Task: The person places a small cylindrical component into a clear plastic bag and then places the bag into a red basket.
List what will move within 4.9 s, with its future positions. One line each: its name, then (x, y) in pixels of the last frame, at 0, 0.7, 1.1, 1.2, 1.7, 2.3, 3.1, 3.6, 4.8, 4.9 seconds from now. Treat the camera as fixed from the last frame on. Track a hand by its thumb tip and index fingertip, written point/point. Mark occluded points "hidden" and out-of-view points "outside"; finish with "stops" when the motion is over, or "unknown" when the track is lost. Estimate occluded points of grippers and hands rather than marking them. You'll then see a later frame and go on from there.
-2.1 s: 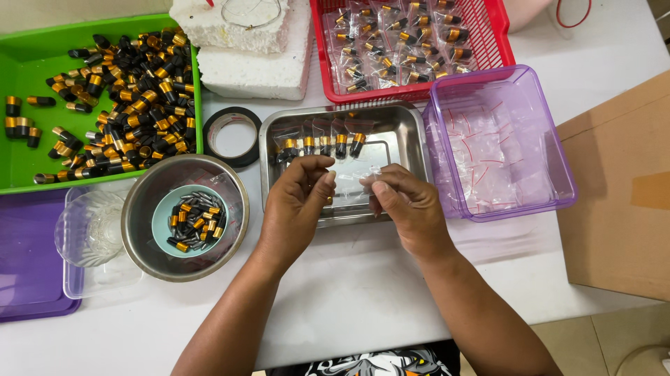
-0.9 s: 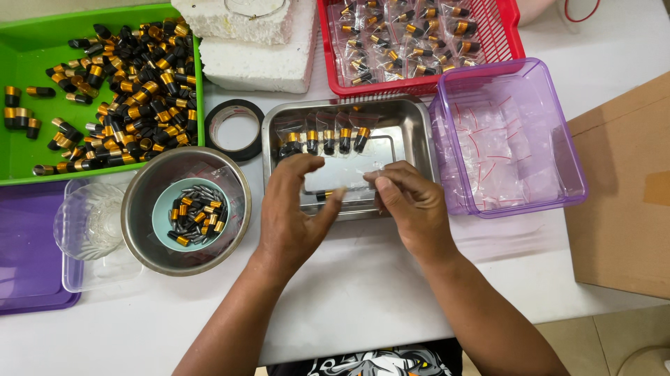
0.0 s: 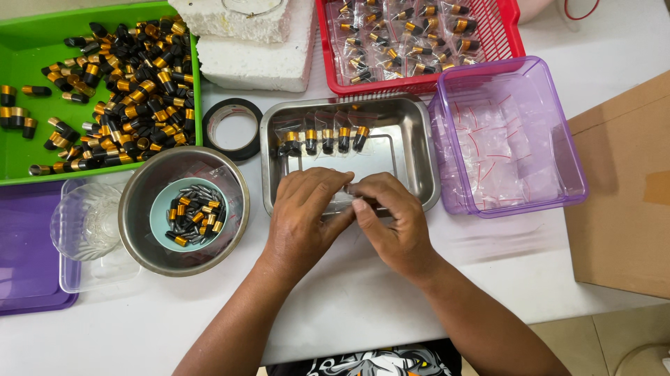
small clear zip bag with red line: (349, 192) (297, 183) (310, 179) (308, 178) (303, 180) (304, 180) (306, 181) (309, 183) (316, 183) (316, 182)
black and gold cylindrical component: hidden (325, 195) (330, 182) (331, 179) (342, 148) (346, 142) (330, 153) (322, 173) (319, 188) (324, 184)
left hand: (359, 203)/(350, 174) (319, 181)/(300, 153) (328, 182)/(309, 153) (326, 182)/(306, 153) (324, 180)/(303, 153) (325, 182)/(304, 154) (330, 183)/(307, 154) (333, 190)/(314, 160) (334, 191)/(315, 155) (331, 190)/(315, 152)
right hand: (359, 197)/(347, 191) (339, 202)/(331, 192) (331, 195)/(331, 189) (336, 188)/(333, 181) (346, 151)/(334, 144) (354, 138)/(344, 129) (336, 156)/(338, 141) (326, 176)/(330, 162) (326, 179)/(314, 177) (330, 177)/(317, 175)

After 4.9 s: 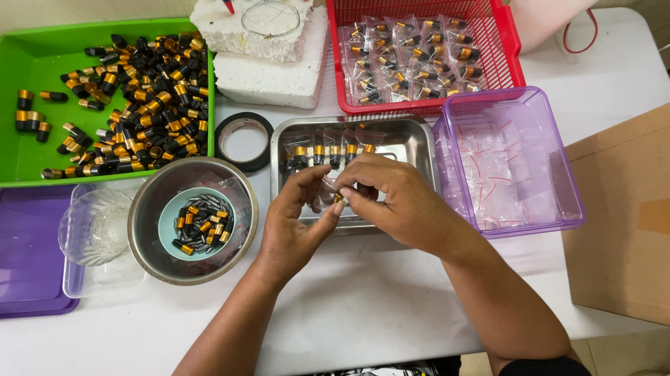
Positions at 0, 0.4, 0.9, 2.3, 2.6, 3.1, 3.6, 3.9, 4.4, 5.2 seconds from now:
black and gold cylindrical component: (336, 197) (331, 197) (323, 195) (328, 199) (331, 201) hidden hidden hidden (312, 202) hidden
left hand: (340, 203)/(326, 167) (337, 203)/(326, 166) (339, 201)/(328, 166) (342, 206)/(334, 170) (346, 208)/(334, 169) (321, 193)/(322, 186) (320, 191)/(323, 194) (318, 194)/(322, 196) (321, 193)/(322, 196) (310, 190)/(314, 198)
right hand: (342, 191)/(329, 189) (342, 189)/(326, 191) (341, 195)/(329, 192) (334, 195)/(330, 191) (335, 194)/(328, 191) (337, 184)/(328, 187) (329, 197)/(328, 196) (327, 199)/(328, 198) (327, 199)/(328, 198) (325, 203)/(328, 204)

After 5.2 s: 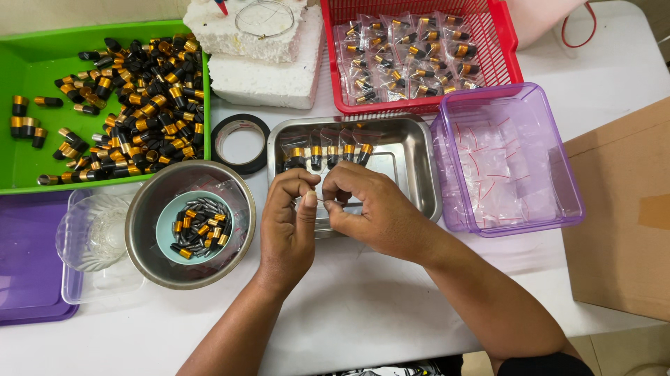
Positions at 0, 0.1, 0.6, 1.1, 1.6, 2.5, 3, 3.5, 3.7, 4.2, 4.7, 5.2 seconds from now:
small clear zip bag with red line: (319, 204) (320, 204) (321, 201) (316, 202) (317, 199) (329, 181) (331, 188) (331, 192) (329, 192) (331, 188) (322, 182) outside
black and gold cylindrical component: hidden hidden hidden hidden hidden (327, 185) (333, 191) (332, 194) (329, 195) (325, 190) (321, 185) (443, 5)
left hand: (307, 192)/(312, 199) (311, 194)/(314, 198) (316, 196)/(320, 200) (300, 188)/(305, 195) (292, 185)/(297, 191) (330, 196)/(326, 184) (335, 202)/(330, 200) (331, 197)/(331, 187) (325, 194)/(329, 185) (321, 191)/(324, 188) (313, 190)/(313, 188) (356, 232)/(357, 213)
right hand: (323, 205)/(326, 206) (323, 205)/(327, 206) (328, 202)/(324, 203) (328, 203)/(321, 202) (330, 196)/(324, 194) (346, 174)/(339, 178) (345, 174)/(337, 179) (338, 186)/(334, 189) (336, 191)/(331, 193) (333, 196)/(326, 193) (333, 188)/(327, 183) (453, 26)/(447, 32)

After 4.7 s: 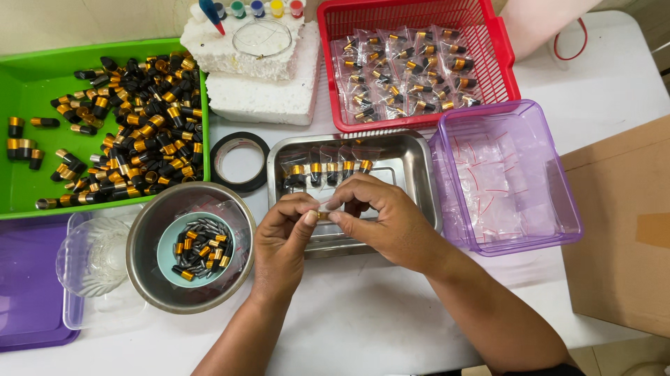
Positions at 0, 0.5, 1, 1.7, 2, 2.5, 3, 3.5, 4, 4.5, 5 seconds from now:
small clear zip bag with red line: (321, 212) (433, 55) (431, 25) (427, 36) (422, 35) (444, 42) stops
black and gold cylindrical component: (321, 215) (437, 69) (433, 28) (428, 34) (423, 34) (446, 43) stops
left hand: (312, 212)/(313, 210) (357, 258)/(357, 237) (389, 293)/(386, 275) (385, 294)/(384, 276) (386, 294)/(383, 277) (385, 294)/(383, 278) (388, 295)/(384, 285) (380, 307)/(374, 306) (381, 306)/(372, 310) (371, 303)/(364, 311) (215, 235)/(219, 233)
right hand: (332, 213)/(326, 208) (449, 55)/(443, 60) (451, 14)/(442, 26) (442, 25)/(439, 32) (437, 31)/(432, 33) (446, 10)/(444, 13) (437, 77)/(434, 101) (369, 255)/(372, 260) (367, 265)/(361, 266) (351, 281)/(358, 273) (347, 284)/(354, 279)

